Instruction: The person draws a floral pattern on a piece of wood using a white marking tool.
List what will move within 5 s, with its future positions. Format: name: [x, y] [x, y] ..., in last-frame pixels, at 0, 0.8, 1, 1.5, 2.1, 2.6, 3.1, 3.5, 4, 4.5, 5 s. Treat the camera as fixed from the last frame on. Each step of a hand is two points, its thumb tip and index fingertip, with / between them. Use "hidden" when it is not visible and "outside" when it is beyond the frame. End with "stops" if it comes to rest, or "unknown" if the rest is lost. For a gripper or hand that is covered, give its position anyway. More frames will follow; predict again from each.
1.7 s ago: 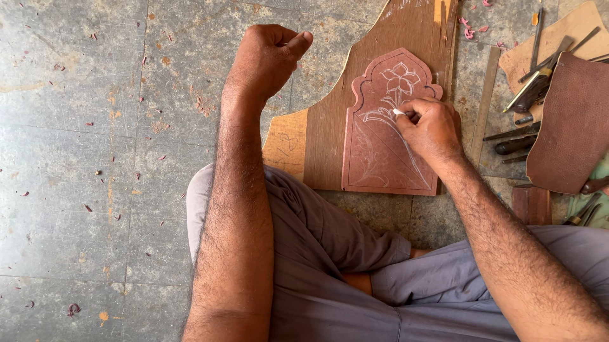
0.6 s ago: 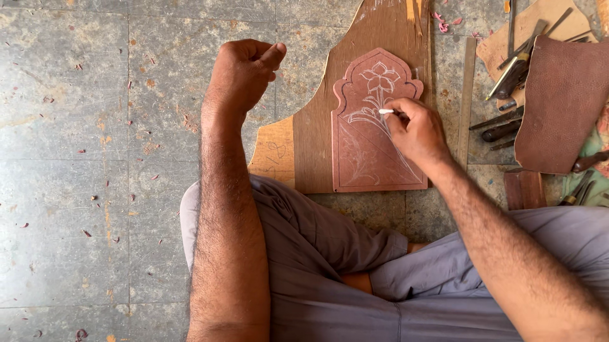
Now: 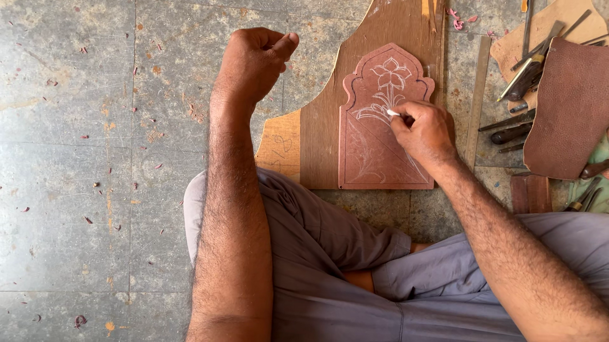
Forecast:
white chalk stick: [393, 113] [394, 115] [393, 110] [393, 121] [404, 138] [394, 133] [421, 118] [413, 128] [408, 135] [407, 138] [410, 123]
left hand: [294, 35]/[288, 44] [293, 36]/[288, 45] [293, 36]/[287, 44] [293, 35]/[286, 45] [293, 36]/[286, 46] [295, 36]/[288, 46] [299, 41]/[292, 49] [302, 41]/[293, 50] stops
right hand: [395, 119]/[395, 113] [397, 119]/[395, 112] [395, 114]/[394, 107] [397, 127]/[394, 119] [407, 143]/[404, 139] [394, 138]/[394, 130] [421, 123]/[419, 119] [413, 132]/[413, 122] [409, 140]/[407, 134] [408, 142]/[407, 138] [410, 126]/[411, 123]

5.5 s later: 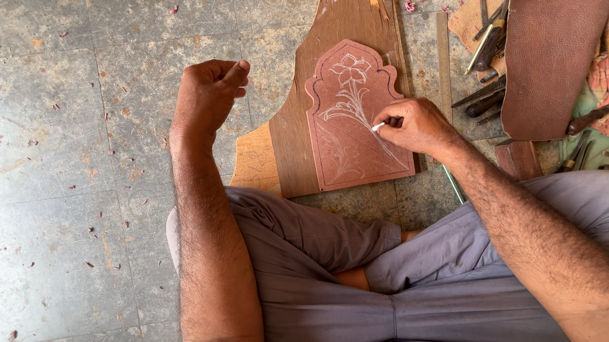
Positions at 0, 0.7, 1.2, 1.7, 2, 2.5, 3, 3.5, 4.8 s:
white chalk stick: [378, 126] [379, 118] [380, 124] [388, 98] [390, 97] [384, 100] [380, 132] [386, 142] [393, 97]
right hand: [380, 130]/[378, 126] [381, 123]/[379, 119] [383, 129]/[383, 125] [394, 103]/[394, 99] [393, 100]/[393, 97] [385, 105]/[387, 104] [381, 139]/[380, 135] [390, 147]/[389, 143] [394, 102]/[394, 96]

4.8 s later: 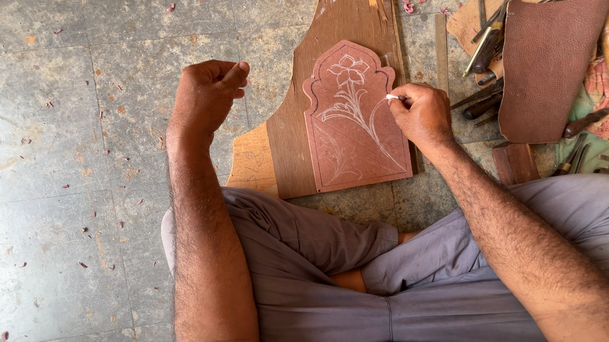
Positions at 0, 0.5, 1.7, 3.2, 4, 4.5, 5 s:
white chalk stick: [392, 97] [384, 94] [377, 99] [367, 103] [393, 95] [367, 106] [374, 116]
right hand: [393, 102]/[393, 96] [386, 99]/[386, 94] [377, 106]/[377, 101] [369, 109]/[368, 103] [391, 98]/[393, 93] [369, 112]/[369, 107] [376, 120]/[376, 117]

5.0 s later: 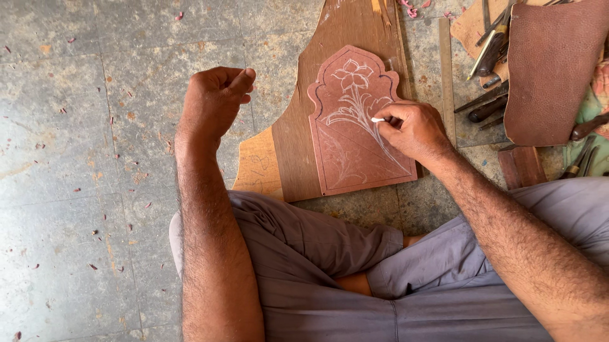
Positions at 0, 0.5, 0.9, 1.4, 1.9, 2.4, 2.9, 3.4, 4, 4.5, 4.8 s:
white chalk stick: [378, 120] [379, 133] [376, 126] [391, 134] [382, 117] [365, 105] [381, 146] [367, 148] [355, 140] [351, 137] [367, 107]
left hand: [251, 71]/[248, 79] [249, 70]/[247, 78] [248, 70]/[246, 79] [250, 70]/[249, 79] [255, 81]/[251, 90] [273, 157]/[256, 151] [279, 158]/[264, 154] [280, 158]/[267, 157] [283, 157]/[272, 154] [288, 151]/[276, 147] [290, 150]/[278, 145]
right hand: [380, 123]/[380, 121] [382, 139]/[380, 133] [379, 132]/[377, 127] [392, 143]/[389, 138] [383, 123]/[382, 118] [371, 106]/[368, 105] [387, 149]/[382, 143] [373, 152]/[369, 120] [365, 141]/[365, 106] [358, 140]/[361, 109] [373, 113]/[374, 105]

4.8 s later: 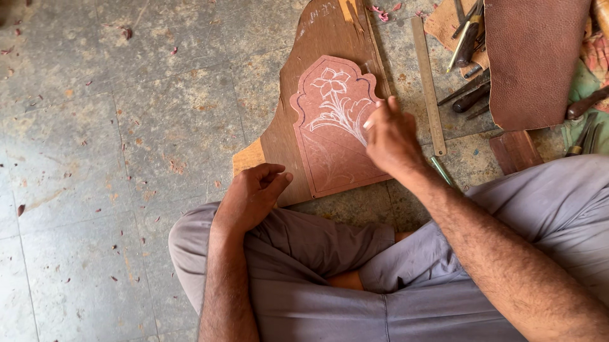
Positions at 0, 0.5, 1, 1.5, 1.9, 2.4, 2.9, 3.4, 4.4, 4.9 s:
white chalk stick: [368, 123] [376, 105] [401, 88] [395, 90] [398, 89] [392, 100] [396, 105] [388, 104] [386, 105] [382, 99]
left hand: [289, 176]/[280, 171] [292, 175]/[285, 168] [291, 174]/[287, 166] [291, 171]/[285, 167] [287, 170]/[283, 168] [273, 149]/[271, 154] [250, 110]/[248, 115] [265, 116]/[260, 118] stops
right hand: [375, 129]/[375, 120] [379, 108]/[379, 106] [401, 92]/[401, 85] [399, 94]/[398, 88] [401, 92]/[400, 88] [403, 93]/[398, 90] [401, 108]/[400, 105] [389, 108]/[389, 104] [388, 109]/[387, 108] [385, 105]/[385, 102]

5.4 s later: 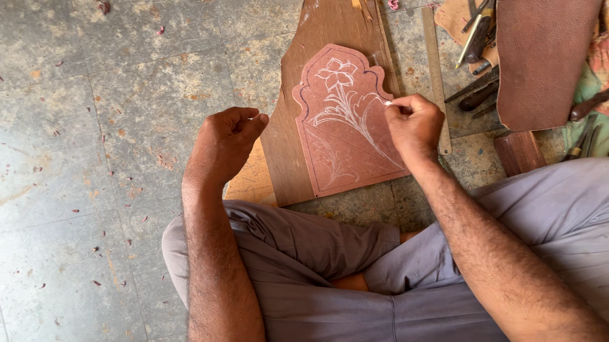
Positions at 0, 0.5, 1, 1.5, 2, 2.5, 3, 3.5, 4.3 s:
white chalk stick: [388, 104] [381, 99] [373, 102] [371, 100] [373, 96] [399, 93] [385, 98] [376, 100] [371, 95]
right hand: [390, 107]/[391, 105] [383, 104]/[382, 103] [374, 109]/[375, 106] [375, 104]/[374, 100] [377, 100]/[375, 97] [403, 97]/[404, 92] [391, 103]/[390, 101] [381, 105]/[380, 103] [375, 101]/[374, 100]

